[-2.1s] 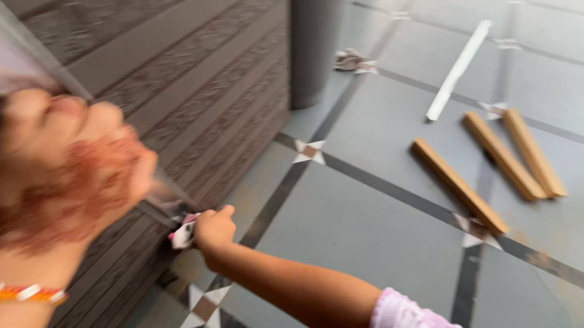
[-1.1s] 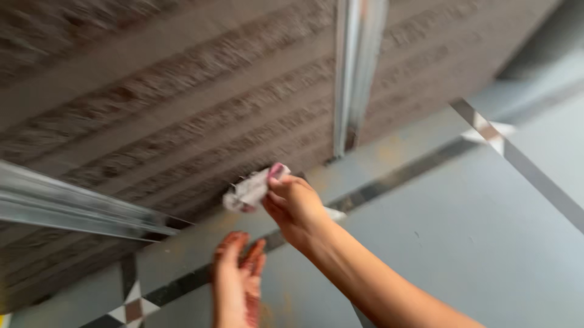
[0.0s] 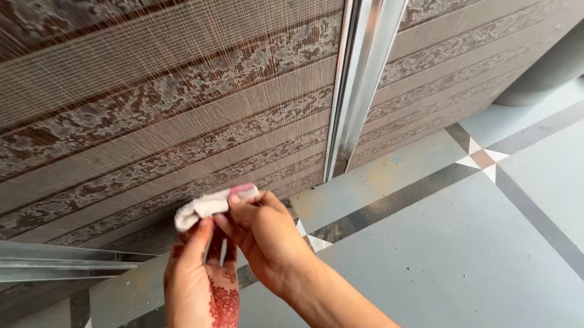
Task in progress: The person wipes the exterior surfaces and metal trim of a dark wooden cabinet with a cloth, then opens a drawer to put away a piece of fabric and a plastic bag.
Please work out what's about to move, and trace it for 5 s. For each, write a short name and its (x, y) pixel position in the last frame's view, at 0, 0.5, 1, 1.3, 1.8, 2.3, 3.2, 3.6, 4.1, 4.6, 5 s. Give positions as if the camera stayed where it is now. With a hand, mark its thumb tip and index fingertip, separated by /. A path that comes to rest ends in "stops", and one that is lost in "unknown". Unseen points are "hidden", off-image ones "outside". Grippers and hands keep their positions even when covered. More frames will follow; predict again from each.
white sock with pink trim and black lettering: (213, 205) (201, 220) (183, 194) (192, 162) (210, 165) (190, 168) (151, 147) (116, 133) (163, 51) (318, 139) (304, 163)
left hand: (201, 226)/(201, 216) (199, 227)/(207, 227) (162, 210)/(194, 195) (165, 190)/(186, 172) (186, 187)/(206, 181) (102, 169)/(169, 168) (121, 167)/(156, 165) (95, 221)/(83, 185) (118, 198)/(96, 177) (202, 204)/(168, 177) (265, 206)/(219, 179)
right hand: (238, 199)/(237, 197) (228, 212)/(233, 209) (207, 187)/(216, 188) (235, 165)/(243, 164) (227, 166)/(237, 166) (198, 176)/(206, 177) (209, 176)/(219, 131) (110, 172)/(78, 170) (196, 94)/(142, 68) (331, 150)/(330, 137) (321, 136)/(330, 137)

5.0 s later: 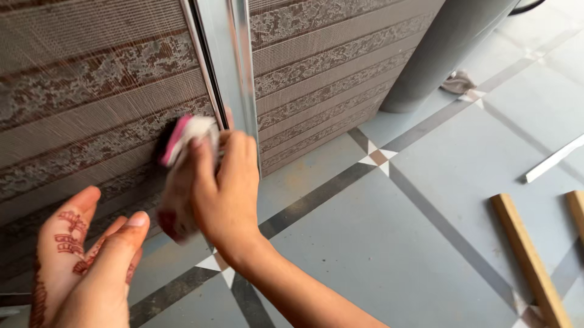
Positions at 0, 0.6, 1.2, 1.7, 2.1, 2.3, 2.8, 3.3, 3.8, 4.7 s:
white sock with pink trim and black lettering: (185, 169) (169, 167) (175, 178) (261, 159) (414, 147) (429, 173) (488, 207) (583, 137) outside hidden
left hand: (141, 218)/(90, 194) (150, 216)/(117, 194) (151, 225)/(120, 200) (170, 210)/(163, 224) (332, 213)/(321, 209) (463, 187)/(448, 191) (545, 218)/(530, 228) (583, 143)/(558, 175) outside unknown
right hand: (199, 141)/(214, 142) (180, 159)/(194, 164) (193, 172)/(196, 173) (301, 154)/(297, 155) (502, 157)/(482, 150) (526, 171)/(514, 170) outside/(578, 214) outside outside unknown

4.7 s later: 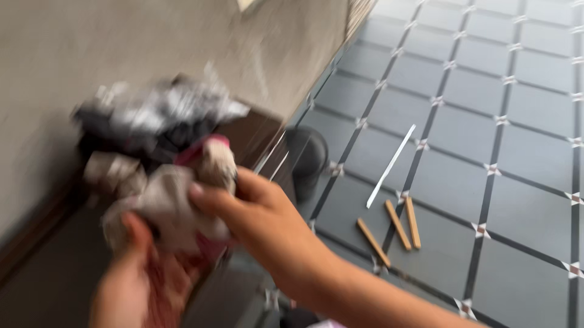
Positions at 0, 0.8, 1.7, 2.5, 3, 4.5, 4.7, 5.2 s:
white sock with pink trim and black lettering: (173, 202) outside (11, 201) stops
left hand: (131, 211)/(176, 197) outside outside (196, 126)/(200, 127) (194, 119)/(198, 117) (200, 120)/(199, 116) (216, 113)/(218, 106) (256, 121)/(252, 107)
right hand: (191, 191)/(179, 185) (20, 235)/(82, 175) (182, 180)/(193, 162) (213, 113)/(213, 113) (206, 108)/(208, 96) (223, 125)/(219, 112) (244, 154)/(229, 124) (288, 151)/(272, 107)

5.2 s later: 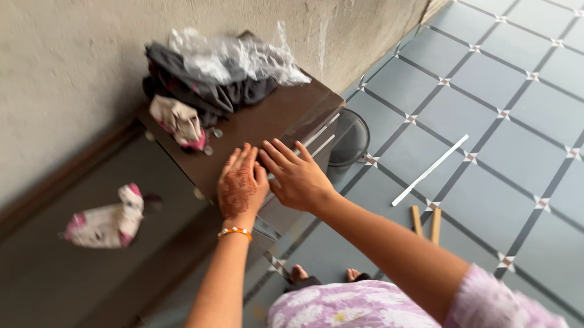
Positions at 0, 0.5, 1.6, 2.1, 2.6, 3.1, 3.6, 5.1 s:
dark wooden drawer with metal handle: (306, 150) (306, 150) (306, 150) (306, 150) (273, 149) (271, 153) (277, 152) (276, 162)
left hand: (254, 162)/(253, 149) (246, 140)/(235, 122) (229, 200)/(225, 171) (228, 166)/(220, 155) (238, 169)/(227, 153) (246, 184)/(224, 154) (266, 200)/(245, 173) (291, 239)/(271, 214)
right hand: (272, 185)/(265, 153) (261, 130)/(253, 112) (267, 158)/(235, 156) (258, 157)/(244, 144) (258, 147)/(254, 140) (269, 156)/(244, 140) (287, 178)/(268, 154) (315, 215)/(297, 194)

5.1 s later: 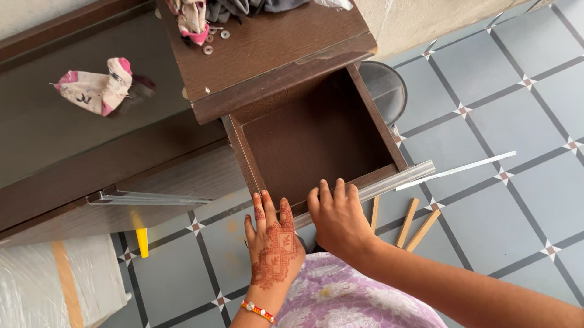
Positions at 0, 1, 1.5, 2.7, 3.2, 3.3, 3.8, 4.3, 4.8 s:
crumpled beige sock with pink trim: (190, 18) (190, 18) (190, 18) (190, 18) (190, 18) (190, 18) (204, 81) hidden hidden
small dark grey cloth: (228, 8) (228, 8) (228, 8) (195, 12) (173, 27) (205, 53) (288, 167) (312, 187) (312, 187)
clear plastic bag: (334, 4) (334, 4) (334, 4) (334, 4) (334, 4) (334, 4) (334, 4) outside outside
dark wooden drawer with metal handle: (315, 146) (326, 179) stops
left hand: (289, 232)/(281, 196) (319, 217)/(314, 174) (285, 130)/(280, 110) (215, 41)/(216, 12) (165, 20)/outside (185, 49)/(155, 11) (169, 25)/(179, 35) (211, 19)/(207, 11) (250, 53)/(212, 9)
right hand: (327, 219)/(319, 187) (336, 187)/(332, 169) (306, 132)/(308, 125) (241, 54)/(229, 26) (191, 73)/outside (204, 88)/outside (271, 163)/(219, 95) (286, 25)/outside outside

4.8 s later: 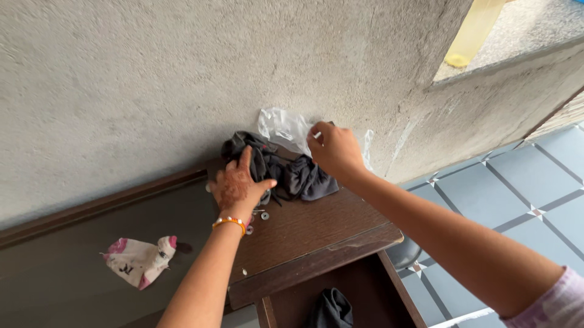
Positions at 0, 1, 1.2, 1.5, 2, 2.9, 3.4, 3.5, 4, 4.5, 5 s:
white sock with pink trim and black lettering: (140, 260) (140, 260) (140, 260) (140, 260) (140, 260) (140, 260) (140, 260) (140, 260) (140, 260) (140, 260) (177, 247)
crumpled beige sock with pink trim: hidden hidden hidden hidden hidden hidden outside outside (331, 326) (318, 320) (313, 318)
black bundled fabric: (278, 170) (278, 170) (263, 168) (272, 168) (296, 232) (334, 283) (325, 282) (328, 277) (318, 270) (318, 286) (318, 286)
clear plastic bag: (306, 135) (328, 146) stops
left hand: (274, 182)/(246, 148) (260, 200)/(243, 182) (255, 199)/(239, 145) (265, 183)/(258, 147) (277, 247)/(267, 220) outside/(340, 297) outside/(327, 286) (332, 327)/(340, 295) (329, 300)/(320, 281) outside/(306, 315) (195, 259)/(190, 250)
right hand: (313, 138)/(314, 139) (322, 193)/(296, 186) (311, 185)/(292, 167) (307, 188)/(295, 156) (347, 243)/(329, 220) (368, 325)/(342, 292) (350, 304)/(335, 262) (364, 311)/(347, 273) (359, 283)/(349, 266) (356, 323)/(362, 320) (343, 310)/(330, 290)

